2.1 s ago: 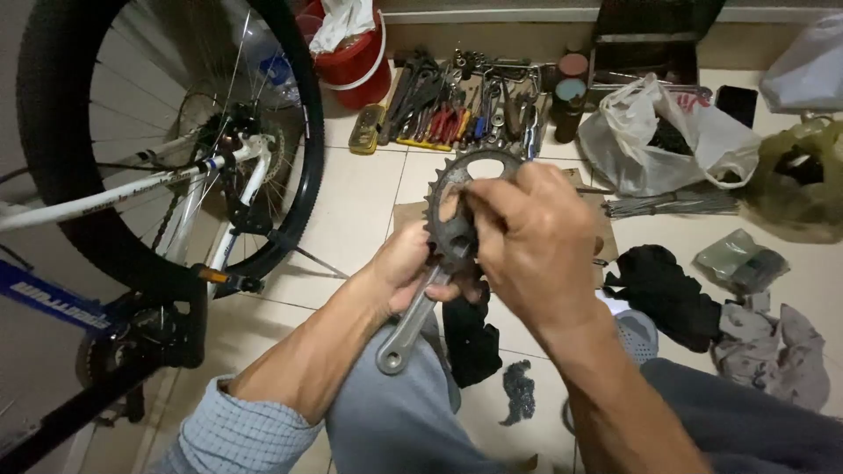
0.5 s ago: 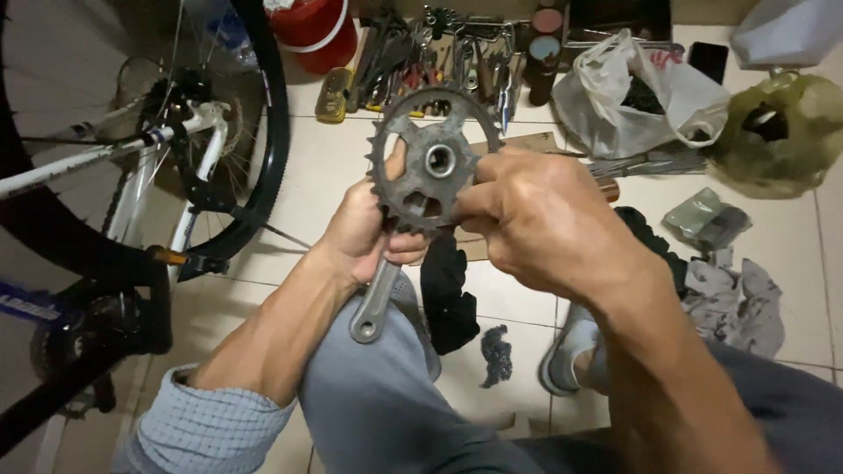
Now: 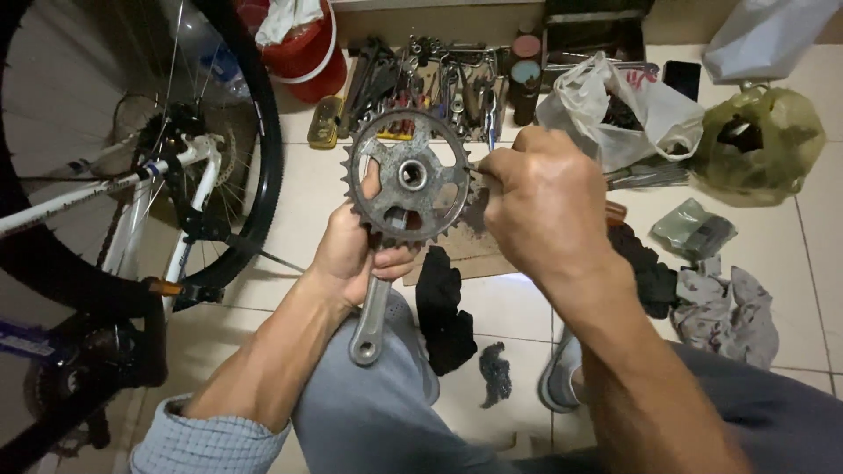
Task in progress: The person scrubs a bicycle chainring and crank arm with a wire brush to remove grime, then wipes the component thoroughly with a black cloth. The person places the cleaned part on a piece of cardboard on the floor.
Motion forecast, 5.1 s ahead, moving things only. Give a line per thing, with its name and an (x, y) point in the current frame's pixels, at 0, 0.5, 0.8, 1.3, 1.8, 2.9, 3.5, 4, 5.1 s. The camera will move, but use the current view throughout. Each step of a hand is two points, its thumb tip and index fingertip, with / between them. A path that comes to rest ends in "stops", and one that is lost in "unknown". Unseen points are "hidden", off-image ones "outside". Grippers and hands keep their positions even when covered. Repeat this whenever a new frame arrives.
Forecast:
orange-handled screwdriver: (613, 212) (460, 131) (433, 187) (420, 184) (430, 174) (433, 178) (519, 248) (495, 228) (488, 261)
steel wool scrubber: (494, 374) (494, 374) (494, 374) (494, 374) (494, 374) (494, 374) (494, 374) (494, 374) (497, 301)
left hand: (374, 165)/(418, 216) (374, 163)/(430, 210) (364, 157)/(421, 198) (364, 162)/(415, 217) (376, 169)/(415, 223) (381, 172)/(430, 228) (390, 165)/(409, 187) (403, 170)/(421, 207) (385, 181)/(417, 204)
right hand: (490, 166)/(486, 168) (470, 139)/(467, 128) (457, 200)/(455, 187) (456, 190)/(439, 180) (458, 184)/(444, 171) (459, 184)/(447, 175) (521, 257)/(519, 241) (513, 253)/(511, 254) (492, 303)/(504, 289)

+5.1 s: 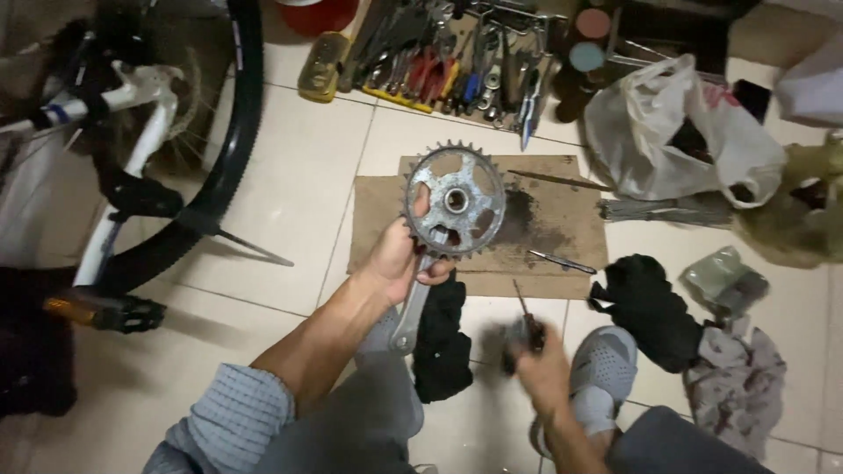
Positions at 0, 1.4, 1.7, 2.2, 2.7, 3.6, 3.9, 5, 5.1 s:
chainring with silver crank arm: (448, 217) (462, 224) (460, 222) (460, 228) (473, 236) (447, 231) (448, 230) (462, 220) (451, 214)
steel wool scrubber: (518, 342) (484, 191) (485, 194) (488, 179) (514, 166) (488, 194) (486, 199) (514, 198) (484, 197)
left hand: (422, 189)/(460, 228) (464, 200)/(468, 237) (464, 198)/(467, 231) (470, 215)/(469, 242) (472, 201)/(473, 246) (463, 206)/(465, 241) (458, 217)/(464, 250) (466, 194)/(473, 225) (469, 195)/(476, 227)
right hand: (511, 342)/(524, 325) (473, 207)/(479, 192) (471, 202)/(478, 183) (471, 189)/(482, 173) (497, 168)/(510, 160) (473, 199)/(466, 182) (468, 196)/(469, 191) (498, 186)/(502, 180) (492, 182)/(489, 173)

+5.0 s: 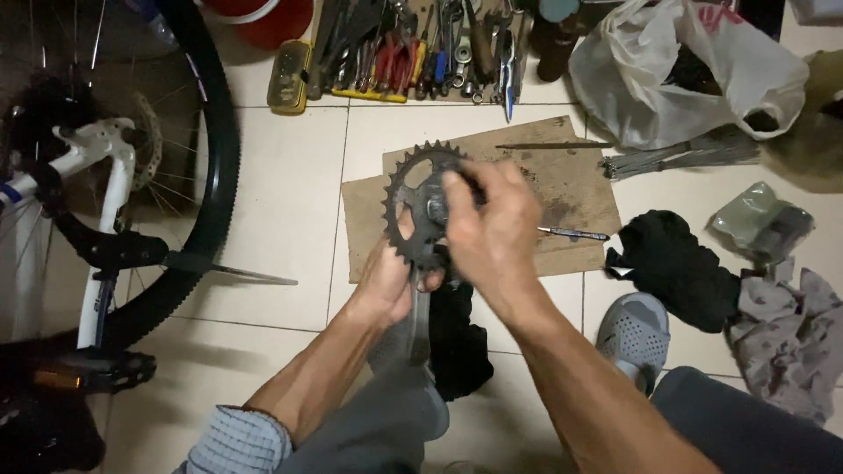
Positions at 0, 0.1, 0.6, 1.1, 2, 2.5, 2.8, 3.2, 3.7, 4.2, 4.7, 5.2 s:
chainring with silver crank arm: (423, 221) (411, 217) (428, 221) (429, 227) (397, 215) (396, 208) (405, 207) (399, 198) (406, 206) (395, 209) (411, 196) (414, 196)
steel wool scrubber: (464, 191) (428, 197) (472, 179) (472, 172) (446, 230) (452, 220) (451, 237) (401, 275) (435, 272) (476, 242) (507, 244) (520, 219)
left hand: (420, 193)/(439, 223) (424, 193)/(442, 224) (420, 200)/(436, 242) (407, 198)/(428, 237) (379, 190)/(408, 225) (380, 194)/(412, 229) (376, 188)/(414, 224) (385, 180)/(414, 200) (390, 202)/(411, 197) (364, 184)/(390, 189) (412, 212)/(384, 187) (419, 214)/(390, 183)
right hand: (445, 181)/(450, 172) (435, 179)/(432, 168) (450, 164)/(448, 167) (448, 165)/(452, 166) (448, 236)/(442, 210) (455, 212)/(450, 201) (448, 232)/(450, 229) (398, 256)/(402, 257) (427, 245)/(428, 246) (468, 215)/(486, 191) (476, 231)/(487, 227) (506, 199)/(525, 184)

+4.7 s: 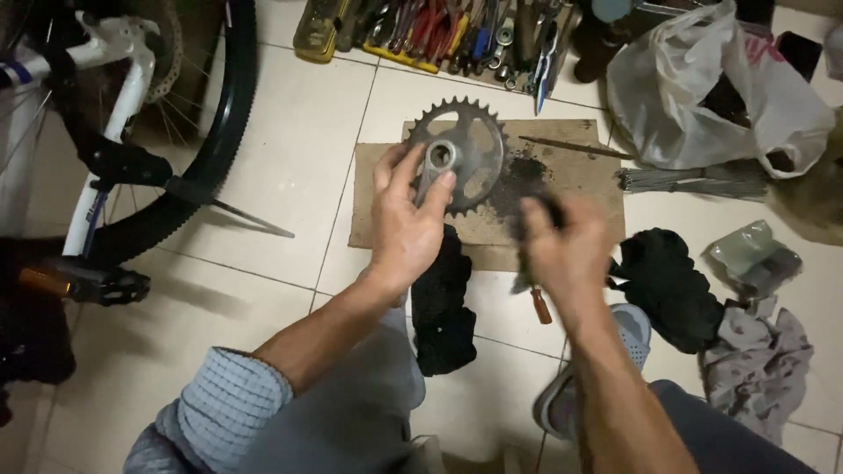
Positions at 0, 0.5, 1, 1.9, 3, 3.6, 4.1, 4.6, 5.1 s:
chainring with silver crank arm: (450, 161) (455, 160) (443, 161) (455, 189) (453, 201) (456, 177) (422, 131) (457, 111) (494, 77)
steel wool scrubber: (537, 226) (558, 203) (538, 210) (521, 218) hidden hidden (543, 353) stops
black cloth: (444, 303) (444, 303) (444, 303) (444, 303) (444, 303) (448, 318) (522, 269) (808, 194) (770, 226)
left hand: (450, 175)/(423, 147) (457, 180)/(433, 142) (462, 196)/(430, 138) (461, 220)/(452, 168) (462, 221)/(438, 184) (458, 205)/(436, 112) (432, 187)/(381, 73) (605, 182)/(517, 113) (507, 133)/(531, 89)
right hand: (508, 209)/(518, 207) (548, 181)/(567, 171) (520, 209)/(543, 183) (516, 220)/(518, 206) (528, 311)/(525, 301) (451, 308)/(443, 291) (563, 224)/(548, 176) outside (748, 120)/(804, 38)

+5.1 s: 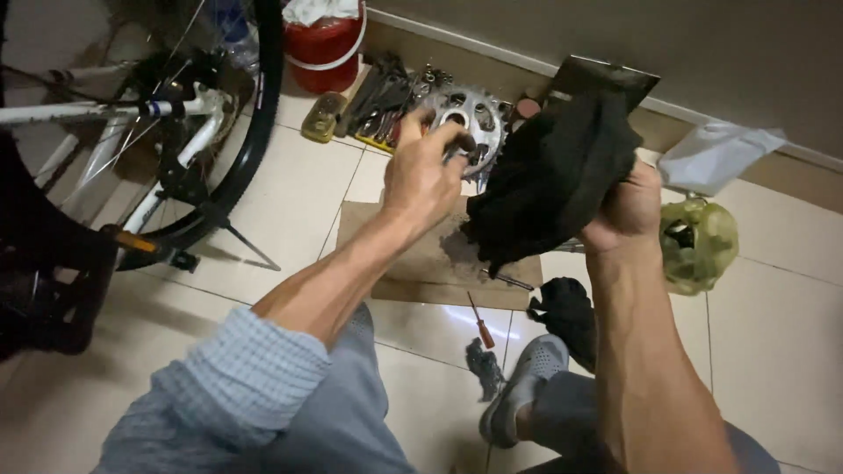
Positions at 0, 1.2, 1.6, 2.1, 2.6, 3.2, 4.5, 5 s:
chainring with silver crank arm: (458, 134) (549, 161) (542, 181) (552, 184) (548, 205) (540, 219) (527, 235) (537, 228)
black cloth: (553, 178) (586, 213) (583, 157) (598, 199) (570, 183) (571, 194) (564, 201) (585, 166)
left hand: (464, 160)/(474, 141) (549, 189)/(517, 208) (542, 203)/(512, 215) (540, 207)/(515, 222) (539, 232)/(513, 232) (528, 236)/(503, 232) (504, 252)/(486, 256) (527, 241)/(500, 246)
right hand: (549, 150)/(560, 125) (613, 152)/(605, 156) (576, 144)/(576, 152) (613, 157)/(611, 142) (608, 173)/(613, 155) (571, 205)/(579, 166) (536, 217)/(558, 178) (594, 171)/(617, 129)

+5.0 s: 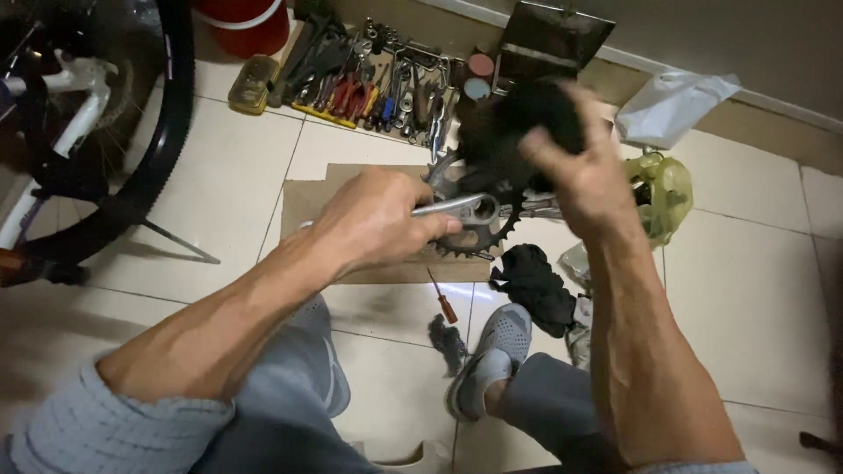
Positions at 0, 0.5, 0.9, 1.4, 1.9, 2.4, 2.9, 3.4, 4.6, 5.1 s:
chainring with silver crank arm: (472, 208) (463, 198) (444, 174) (444, 130) (443, 114) (442, 104) (437, 97) (429, 111) (543, 151) (500, 154)
black cloth: (519, 132) (520, 121) (500, 149) (551, 130) (528, 129) (500, 136) (456, 202) (428, 199) (414, 108) (442, 153)
left hand: (459, 224)/(433, 231) (452, 225)/(425, 220) (423, 196)/(408, 199) (441, 164)/(420, 183) (453, 153)/(434, 178) (452, 146)/(435, 174) (471, 148)/(436, 162) (455, 192)/(419, 175) (336, 60)/(318, 73) (454, 166)/(458, 129)
right hand: (528, 138)/(557, 85) (514, 100)/(533, 94) (472, 168)/(503, 133) (531, 132)/(566, 117) (500, 103)/(523, 93) (466, 136)/(492, 127) (461, 182)/(457, 173) (437, 234)/(437, 200) (516, 153)/(529, 170) (486, 173)/(497, 179)

